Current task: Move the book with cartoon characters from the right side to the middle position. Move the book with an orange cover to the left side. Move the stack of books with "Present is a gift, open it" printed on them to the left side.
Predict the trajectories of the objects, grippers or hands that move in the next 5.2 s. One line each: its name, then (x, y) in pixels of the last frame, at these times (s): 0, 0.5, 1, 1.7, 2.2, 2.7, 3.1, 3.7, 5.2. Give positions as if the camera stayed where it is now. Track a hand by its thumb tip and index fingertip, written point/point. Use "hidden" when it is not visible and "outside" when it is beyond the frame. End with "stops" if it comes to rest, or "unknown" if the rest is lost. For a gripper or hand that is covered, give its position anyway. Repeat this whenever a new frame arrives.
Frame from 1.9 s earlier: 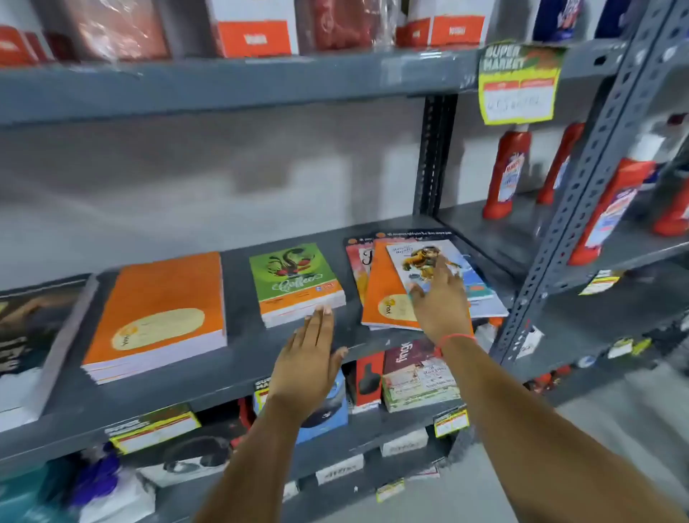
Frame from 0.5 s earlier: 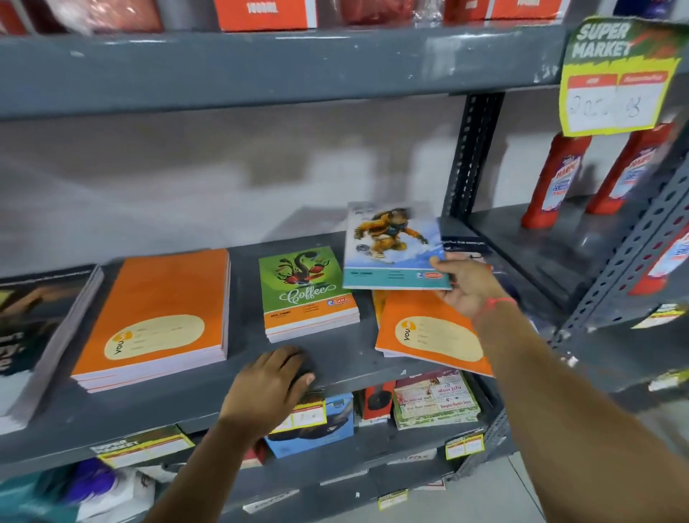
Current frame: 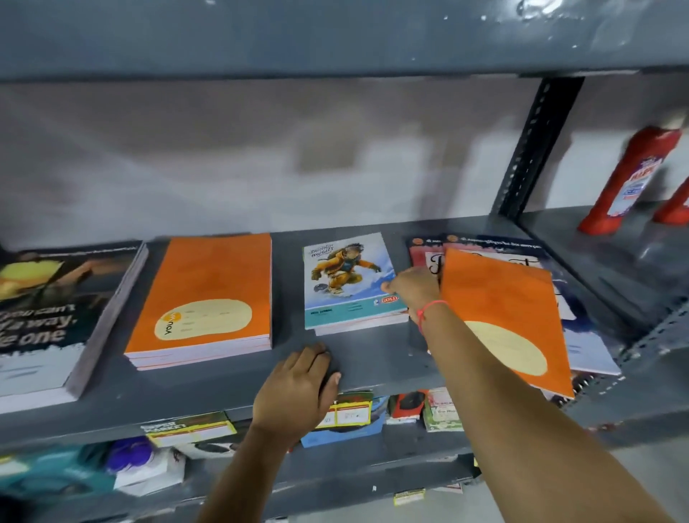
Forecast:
orange notebook: (504, 317) (504, 315) (522, 314) (219, 264) (191, 288) (204, 287) stops
"Present is a gift, open it" book: (568, 315) (568, 315) (568, 315) (568, 315) (568, 315) (568, 315) (548, 295) (555, 287) outside
left hand: (335, 380)/(327, 373) (422, 345)/(424, 339) (451, 328)/(458, 332) (172, 299)/(175, 299) (153, 327)/(131, 331) (324, 276)/(339, 279) (479, 331)/(461, 341) (462, 316)/(458, 302) outside
right hand: (384, 285)/(394, 284) (477, 308)/(487, 305) (554, 355)/(557, 341) (278, 287)/(282, 283) (230, 303)/(254, 300) (426, 268)/(422, 263) (569, 334)/(592, 326) (589, 303)/(584, 318) (37, 332)/(66, 314)

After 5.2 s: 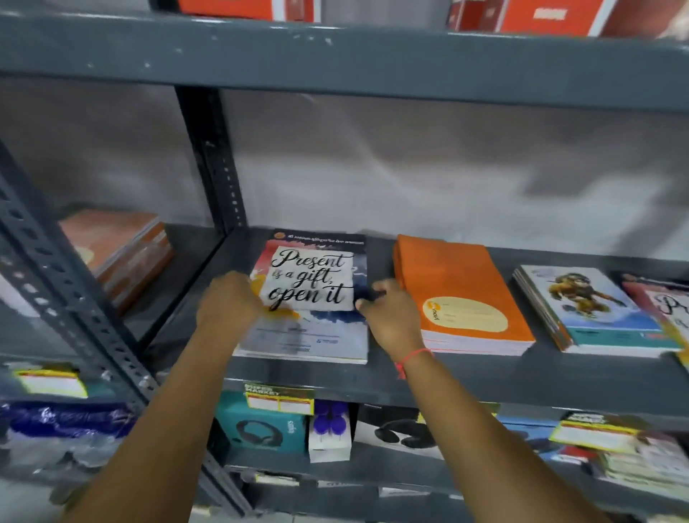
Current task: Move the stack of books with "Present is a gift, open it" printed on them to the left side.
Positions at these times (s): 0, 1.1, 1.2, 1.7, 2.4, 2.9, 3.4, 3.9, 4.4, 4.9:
"Present is a gift, open it" book: (308, 293) (471, 267) (471, 267) (471, 267) (471, 267) hidden hidden hidden hidden hidden
"Present is a gift, open it" book: (668, 307) outside outside outside (419, 277) (300, 297) (299, 299) (300, 295) (305, 292) (309, 286)
left hand: (249, 303)/(251, 309) outside outside outside (339, 296)/(342, 291) (234, 329)/(239, 324) (232, 313)/(236, 303) (241, 353)/(232, 316) (239, 351)/(234, 321) (241, 337)/(232, 318)
right hand: (360, 300)/(368, 289) outside outside outside (475, 310)/(498, 315) (348, 331)/(365, 328) (370, 318)/(376, 311) (348, 368)/(372, 329) (355, 361)/(373, 327) (353, 353)/(371, 325)

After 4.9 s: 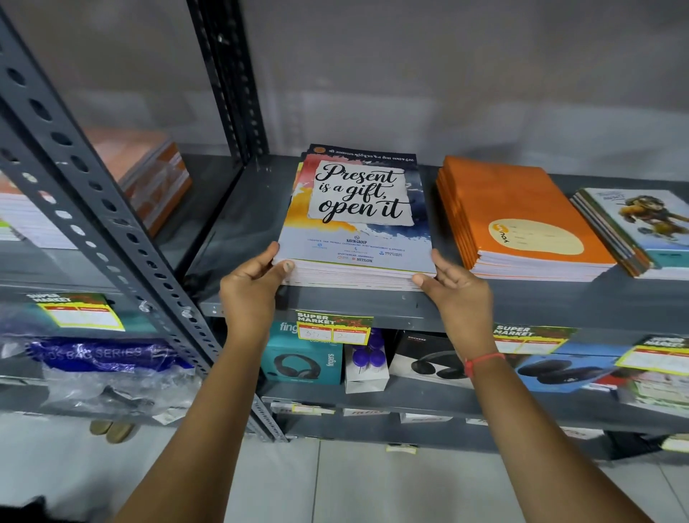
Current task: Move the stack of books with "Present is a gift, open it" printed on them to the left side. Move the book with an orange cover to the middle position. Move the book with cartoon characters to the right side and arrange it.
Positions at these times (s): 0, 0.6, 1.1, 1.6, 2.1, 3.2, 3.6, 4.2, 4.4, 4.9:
"Present is a gift, open it" book: (358, 208) (356, 205) (355, 205) (342, 205) stops
left hand: (287, 265)/(274, 245) (281, 262)/(271, 244) (276, 260)/(268, 246) (494, 250)/(466, 221) (495, 260)/(468, 234) (486, 254)/(465, 240) outside/(663, 231) (675, 267)/(634, 234) (667, 273)/(629, 242) (659, 265)/(623, 242)
right hand: (412, 279)/(428, 251) (415, 272)/(429, 244) (424, 275)/(428, 254) (644, 249)/(634, 241) (593, 266)/(599, 236) (600, 268)/(602, 244) outside outside outside outside

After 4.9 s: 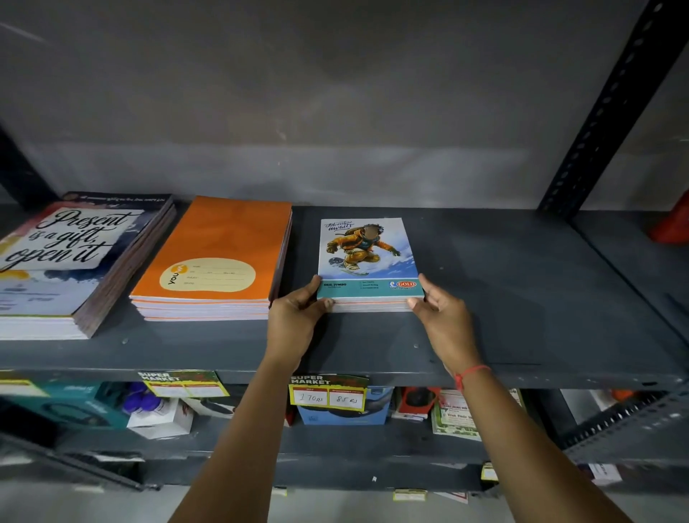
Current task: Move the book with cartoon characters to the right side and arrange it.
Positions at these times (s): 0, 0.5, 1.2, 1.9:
left hand: (329, 300)/(315, 277) (328, 306)/(310, 270) (327, 300)/(313, 272) (316, 293)/(314, 273)
right hand: (410, 301)/(420, 274) (405, 305)/(423, 271) (412, 297)/(421, 270) (423, 294)/(426, 272)

